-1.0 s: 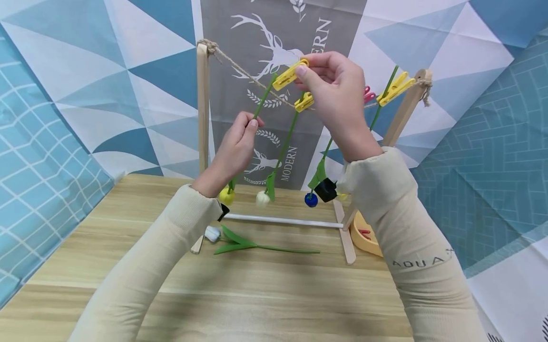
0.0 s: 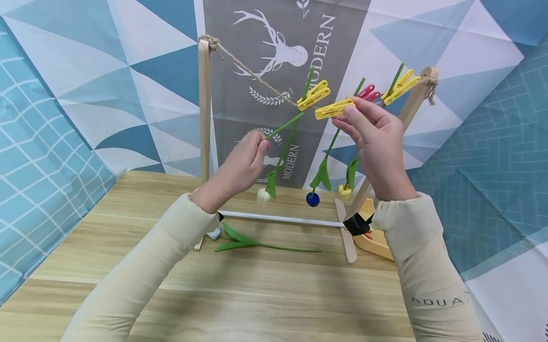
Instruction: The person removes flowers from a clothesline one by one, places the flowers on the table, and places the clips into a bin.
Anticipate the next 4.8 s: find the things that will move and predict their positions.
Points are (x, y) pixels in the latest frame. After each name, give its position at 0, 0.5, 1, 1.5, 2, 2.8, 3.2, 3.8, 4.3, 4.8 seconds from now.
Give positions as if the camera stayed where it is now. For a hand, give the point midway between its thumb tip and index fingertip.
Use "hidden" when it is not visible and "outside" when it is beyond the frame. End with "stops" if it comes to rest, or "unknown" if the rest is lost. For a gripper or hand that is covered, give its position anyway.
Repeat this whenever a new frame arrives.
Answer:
yellow tulip: (248, 157) (240, 172) (234, 188) (236, 195) (234, 205) (236, 224) (236, 230) (236, 237) (238, 241) (241, 242)
yellow clothespin: (334, 109) (348, 135) (353, 152) (352, 170) (355, 183) (367, 200) (374, 207) (380, 214) stops
left hand: (262, 147) (268, 163) (272, 182) (275, 196) (272, 207) (269, 226) (269, 231) (267, 240) (266, 246) (269, 250)
right hand: (343, 99) (356, 127) (359, 147) (358, 165) (360, 179) (374, 199) (380, 205) (386, 213) (385, 215) (382, 214)

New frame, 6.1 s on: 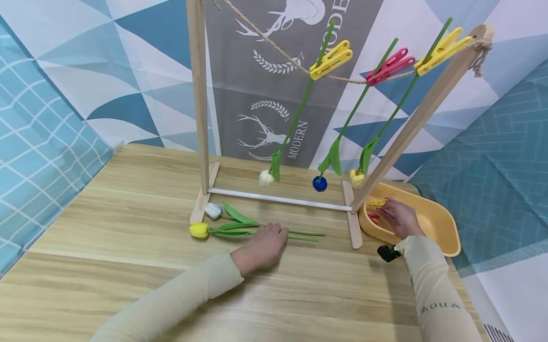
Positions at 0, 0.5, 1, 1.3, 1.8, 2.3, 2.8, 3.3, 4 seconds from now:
yellow tulip: (248, 234) (251, 234) (252, 236) (251, 237) (250, 236) (253, 234) (251, 233) (250, 249) (250, 249)
left hand: (278, 244) (278, 245) (280, 246) (278, 245) (276, 244) (277, 244) (274, 243) (272, 241) (260, 226)
right hand: (383, 203) (377, 203) (378, 205) (377, 209) (377, 211) (376, 211) (380, 209) (378, 202) (354, 201)

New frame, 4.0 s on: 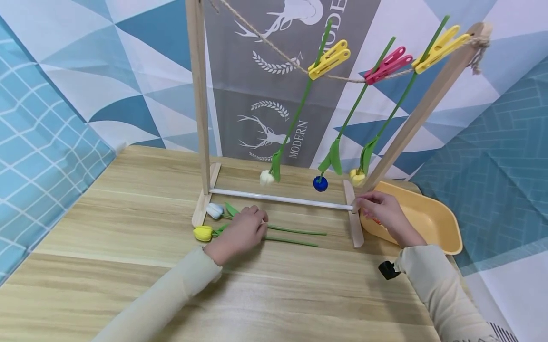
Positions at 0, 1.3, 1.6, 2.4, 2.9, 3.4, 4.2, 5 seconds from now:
left hand: (261, 225) (244, 173) (250, 159) (277, 122) (284, 106) (294, 97) (304, 103) (304, 103)
right hand: (354, 200) (321, 175) (322, 155) (325, 100) (336, 68) (341, 44) (334, 46) (336, 50)

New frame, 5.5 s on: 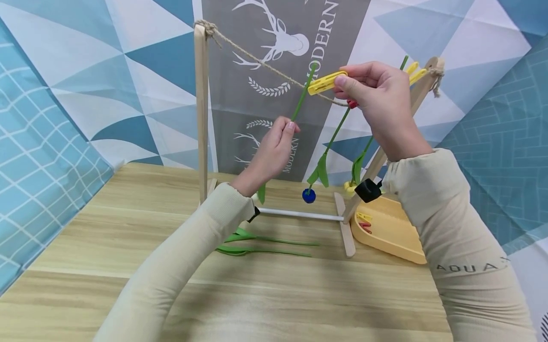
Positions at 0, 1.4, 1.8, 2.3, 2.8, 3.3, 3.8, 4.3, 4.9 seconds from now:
white tulip: (286, 136) (268, 165) (267, 172) (265, 182) (263, 190) (260, 198) (258, 209) (258, 219) (251, 234)
yellow clothespin: (327, 83) (350, 125) (356, 135) (360, 146) (363, 157) (364, 172) (374, 188) (381, 201) (384, 211)
left hand: (291, 126) (285, 158) (286, 167) (287, 177) (287, 187) (286, 199) (285, 213) (286, 225) (277, 242)
right hand: (334, 72) (358, 118) (364, 128) (366, 141) (368, 154) (371, 169) (381, 186) (389, 201) (391, 212)

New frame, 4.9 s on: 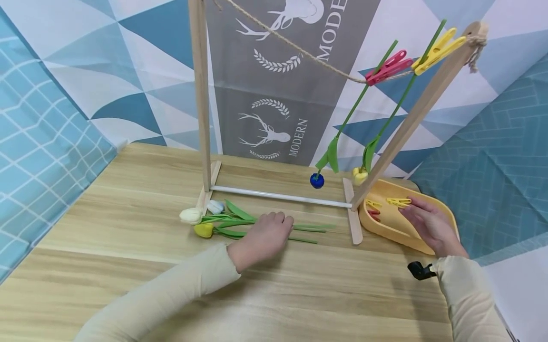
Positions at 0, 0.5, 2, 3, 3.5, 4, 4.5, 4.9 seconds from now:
white tulip: (255, 222) (251, 237) (251, 247) (251, 247) (251, 247) (251, 248) (253, 254) (253, 254)
yellow clothespin: (398, 201) (400, 206) (388, 215) (385, 218) (385, 218) (385, 218) (389, 221) (389, 221)
left hand: (283, 231) (278, 243) (278, 258) (274, 256) (273, 255) (273, 255) (272, 252) (274, 240)
right hand: (406, 203) (409, 209) (393, 215) (392, 224) (392, 224) (391, 223) (389, 218) (384, 206)

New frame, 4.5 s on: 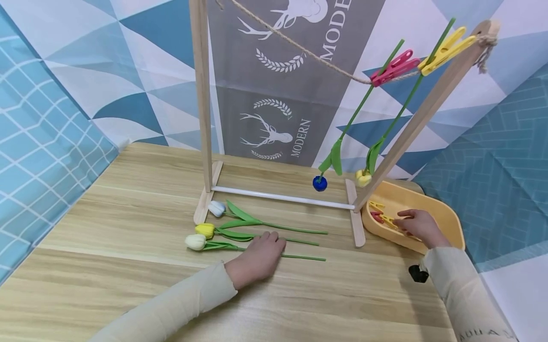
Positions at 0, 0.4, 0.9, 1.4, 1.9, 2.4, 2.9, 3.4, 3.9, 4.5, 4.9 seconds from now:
red clothespin: (395, 68) (395, 68) (395, 68) (395, 68) (395, 68) (395, 68) (392, 71) (394, 69) (393, 73) (396, 76) (415, 66)
left hand: (273, 254) (276, 242) (281, 210) (292, 177) (314, 142) (337, 118) (359, 104) (362, 103) (362, 107) (363, 108) (353, 116)
right hand: (393, 220) (387, 208) (381, 191) (383, 159) (395, 114) (415, 68) (414, 52) (408, 53) (408, 57) (417, 61) (443, 53)

